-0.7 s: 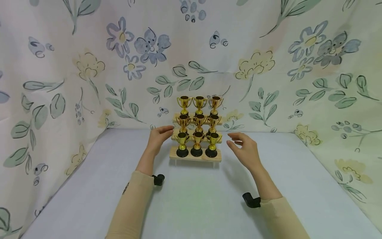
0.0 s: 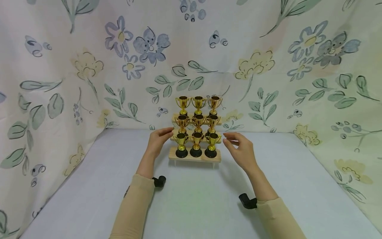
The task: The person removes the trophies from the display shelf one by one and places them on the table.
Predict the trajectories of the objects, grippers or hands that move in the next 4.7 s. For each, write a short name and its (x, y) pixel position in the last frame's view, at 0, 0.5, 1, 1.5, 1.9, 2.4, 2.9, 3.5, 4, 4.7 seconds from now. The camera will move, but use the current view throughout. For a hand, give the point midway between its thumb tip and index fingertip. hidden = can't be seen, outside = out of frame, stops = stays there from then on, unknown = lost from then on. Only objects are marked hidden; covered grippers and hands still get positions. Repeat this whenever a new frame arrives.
small gold trophy: (212, 145) (212, 145) (212, 145) (212, 144) (213, 145) (220, 146) (229, 142) (234, 135) (234, 138) (233, 140)
right hand: (224, 137) (222, 136) (220, 135) (220, 135) (221, 136) (229, 136) (239, 133) (242, 127) (242, 130) (241, 132)

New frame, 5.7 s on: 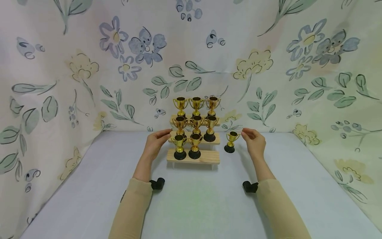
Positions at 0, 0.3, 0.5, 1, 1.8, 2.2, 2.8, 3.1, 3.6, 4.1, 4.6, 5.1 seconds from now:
small gold trophy: (195, 146) (195, 146) (195, 146) (195, 146) (195, 146) (195, 146) (195, 146) (196, 146) (201, 146) (208, 146) (215, 146) (224, 144)
right hand: (243, 130) (246, 126) (242, 124) (224, 126) (202, 135) (201, 136) (202, 136) (203, 136) (208, 136) (215, 135) (223, 135) (233, 134)

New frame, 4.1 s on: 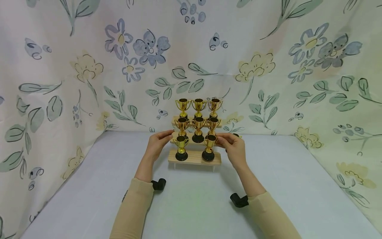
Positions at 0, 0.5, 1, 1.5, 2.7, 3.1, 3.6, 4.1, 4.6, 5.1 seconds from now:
small gold trophy: (209, 147) (217, 147) (225, 146) (233, 146) (246, 146) stops
right hand: (217, 137) (225, 137) (235, 136) (243, 136) (256, 137) stops

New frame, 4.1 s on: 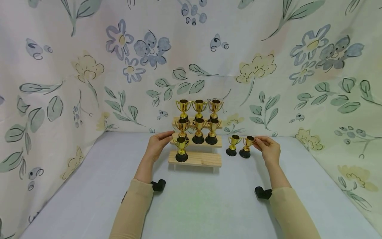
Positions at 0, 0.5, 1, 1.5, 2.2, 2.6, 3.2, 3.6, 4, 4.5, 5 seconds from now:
right hand: (256, 139) (256, 139) (256, 139) (262, 135) (252, 129) (238, 129) (215, 134) (203, 138) (195, 139) (190, 140) (187, 141)

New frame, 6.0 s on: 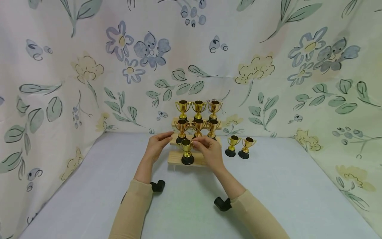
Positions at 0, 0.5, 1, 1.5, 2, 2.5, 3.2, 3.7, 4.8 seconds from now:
small gold trophy: (187, 151) (198, 151) (210, 151) (225, 149) (238, 148) (249, 147) (260, 149) stops
right hand: (192, 142) (204, 142) (218, 141) (234, 138) (247, 138) (260, 138) (271, 140) stops

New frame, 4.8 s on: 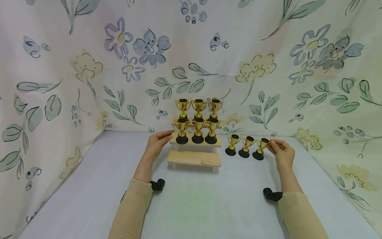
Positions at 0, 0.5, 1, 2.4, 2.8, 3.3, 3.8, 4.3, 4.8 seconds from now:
right hand: (272, 141) (273, 140) (279, 137) (234, 119) (227, 118) (222, 118) (221, 120) (220, 121) (226, 122)

